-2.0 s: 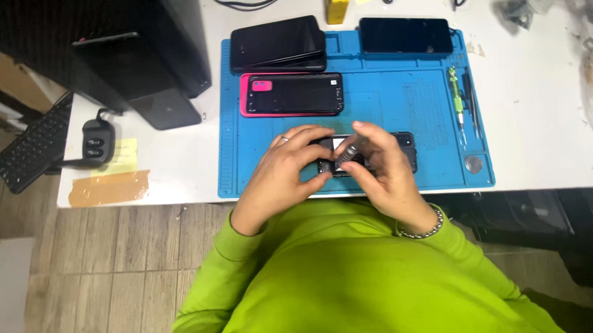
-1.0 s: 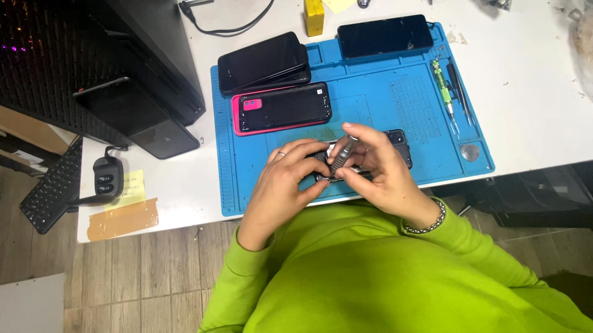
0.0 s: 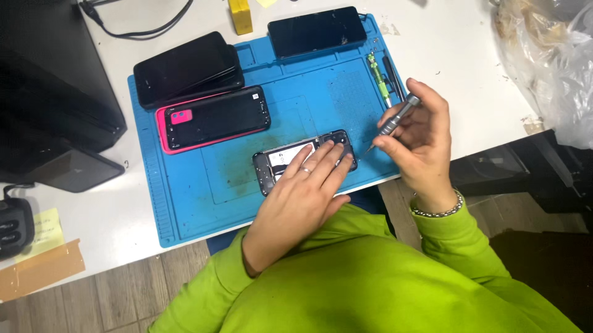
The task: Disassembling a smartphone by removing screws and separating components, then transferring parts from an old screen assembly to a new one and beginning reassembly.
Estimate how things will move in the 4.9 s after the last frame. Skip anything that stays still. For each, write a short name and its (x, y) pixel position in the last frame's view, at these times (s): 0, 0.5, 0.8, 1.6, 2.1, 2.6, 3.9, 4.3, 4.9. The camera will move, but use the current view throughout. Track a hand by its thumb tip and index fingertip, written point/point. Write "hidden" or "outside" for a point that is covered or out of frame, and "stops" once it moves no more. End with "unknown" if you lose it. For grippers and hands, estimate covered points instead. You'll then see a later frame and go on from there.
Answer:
silver precision screwdriver: (393, 121) (390, 123) (388, 130) (384, 135) (371, 146) stops
left hand: (346, 199)/(350, 159) (343, 195)/(352, 162) (337, 186)/(350, 162) (336, 184)/(348, 160) (336, 183)/(349, 161) (337, 185)/(349, 161) (334, 186)/(347, 163) (336, 186)/(348, 161) (335, 192)/(349, 171)
right hand: (375, 138)/(415, 79) (370, 139)/(406, 83) (369, 146)/(403, 92) (364, 151)/(395, 99) (375, 151)/(375, 119) (357, 157)/(378, 114) (372, 152)/(377, 113) (378, 152)/(381, 110) (377, 154)/(382, 114)

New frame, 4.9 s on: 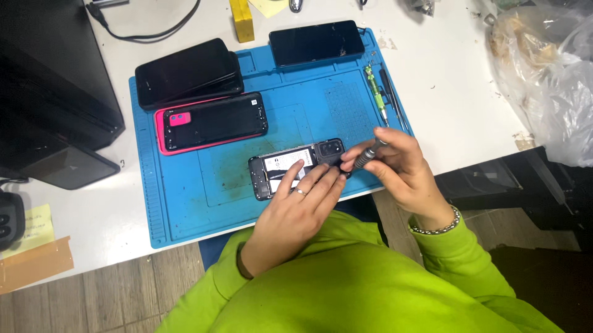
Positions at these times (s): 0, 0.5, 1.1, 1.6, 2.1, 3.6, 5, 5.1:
silver precision screwdriver: (366, 155) (371, 153) (376, 153) (393, 139) (377, 83) (384, 128) (360, 136) (356, 132)
left hand: (326, 200)/(341, 181) (328, 201)/(342, 181) (325, 205)/(340, 180) (329, 202)/(350, 174) (323, 204)/(343, 184) (337, 184)/(330, 149) (336, 184)/(337, 155) (335, 183)/(338, 157)
right hand: (368, 165)/(374, 127) (356, 168)/(386, 124) (355, 173)/(392, 128) (377, 149)/(423, 103) (360, 95)/(374, 54) (369, 134)/(393, 94) (363, 144)/(361, 102) (354, 141)/(354, 104)

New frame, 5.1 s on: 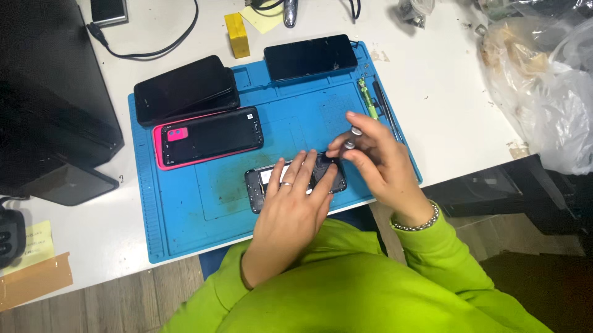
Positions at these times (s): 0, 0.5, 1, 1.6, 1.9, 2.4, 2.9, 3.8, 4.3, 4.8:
silver precision screwdriver: (349, 143) (347, 141) (346, 145) (350, 146) (352, 146) (352, 144) (387, 133) (348, 88) (351, 83) (355, 155)
left hand: (331, 193)/(333, 167) (330, 193)/(334, 172) (330, 193)/(333, 173) (330, 191)/(333, 171) (330, 191)/(334, 171) (329, 192)/(333, 172) (328, 196)/(335, 173) (332, 215)/(330, 209) (335, 222)/(324, 218) (328, 231)/(327, 228)
right hand: (348, 152)/(347, 116) (353, 143)/(352, 112) (344, 155)/(347, 124) (349, 157)/(355, 126) (342, 161)/(362, 129) (345, 158)/(362, 121) (366, 143)/(414, 105) (332, 105)/(343, 56) (336, 97)/(351, 47) (345, 166)/(366, 120)

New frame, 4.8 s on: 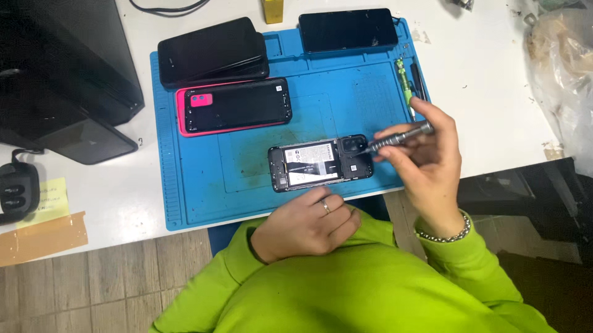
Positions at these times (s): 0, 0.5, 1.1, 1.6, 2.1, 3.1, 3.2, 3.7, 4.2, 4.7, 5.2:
silver precision screwdriver: (394, 140) (405, 145) (437, 138) (436, 140) (420, 149) (418, 151) (422, 150) (430, 134) (418, 136) (413, 137) (402, 147)
left hand: (357, 216)/(355, 214) (359, 216)/(356, 216) (361, 192)/(353, 165) (355, 190)/(352, 183) (358, 193)/(360, 172) (373, 198)/(373, 161) (372, 197)/(373, 162) (373, 197)/(377, 164) (371, 197)/(368, 167) stops
right hand: (380, 151)/(412, 103) (398, 153)/(431, 110) (438, 139)/(475, 103) (437, 140)/(477, 104) (410, 153)/(445, 117) (407, 157)/(442, 119) (411, 156)/(454, 116) (419, 139)/(458, 101) (410, 139)/(437, 105) (404, 141)/(429, 107) (398, 157)/(408, 127)

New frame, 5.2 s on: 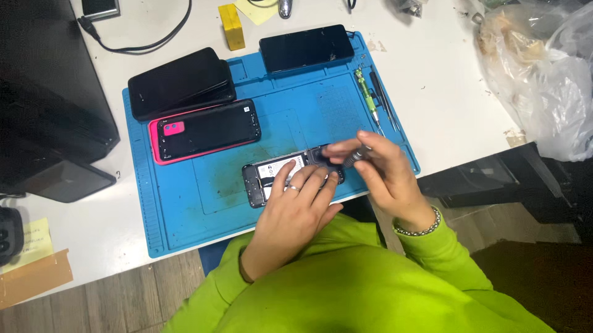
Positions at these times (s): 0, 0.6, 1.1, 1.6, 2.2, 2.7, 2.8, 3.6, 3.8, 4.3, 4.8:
silver precision screwdriver: (358, 154) (358, 154) (355, 162) (357, 153) (358, 155) (358, 153) (359, 156) (435, 129) (447, 112) (442, 110) (445, 106)
left hand: (341, 204)/(334, 177) (341, 205)/(334, 176) (341, 206)/(334, 179) (340, 202)/(334, 176) (338, 203)/(331, 177) (338, 219)/(329, 210) (340, 218)/(329, 209) (345, 218)/(328, 213) (346, 228)/(330, 221) (349, 230)/(330, 224) (349, 231)/(329, 227)
right hand: (357, 163)/(359, 135) (351, 164)/(362, 132) (335, 173)/(350, 143) (348, 163)/(366, 123) (345, 164)/(369, 128) (350, 163)/(372, 123) (347, 165)/(373, 129) (416, 129)/(490, 110) (443, 108)/(508, 95) (437, 103)/(496, 85) (441, 104)/(508, 87)

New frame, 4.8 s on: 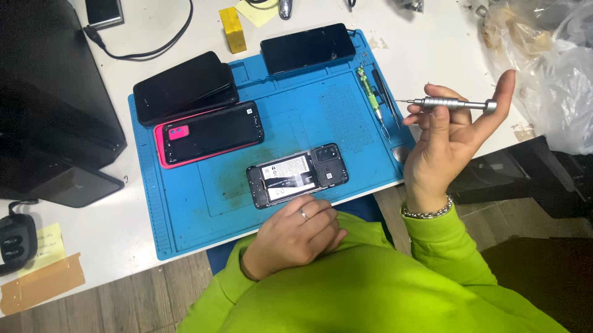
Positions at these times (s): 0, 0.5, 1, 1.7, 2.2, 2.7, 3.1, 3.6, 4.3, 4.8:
silver precision screwdriver: (447, 103) (481, 100) (470, 95) (474, 97) (474, 97) (473, 97) (467, 99) (468, 100) (464, 116) (408, 193)
left hand: (351, 231)/(332, 227) (337, 237)/(334, 220) (354, 116)/(356, 123) (357, 57)/(356, 60) (356, 57)/(358, 62) (356, 60)/(360, 52) (357, 49)/(355, 56) (366, 54)/(368, 56) (369, 120)/(367, 123) (315, 205)/(317, 205)
right hand: (442, 100)/(511, 81) (480, 96)/(560, 78) (470, 92)/(517, 65) (473, 94)/(520, 66) (474, 94)/(520, 66) (473, 95)/(520, 66) (465, 97)/(514, 64) (467, 97)/(514, 66) (454, 116)/(524, 77) (411, 213)/(487, 155)

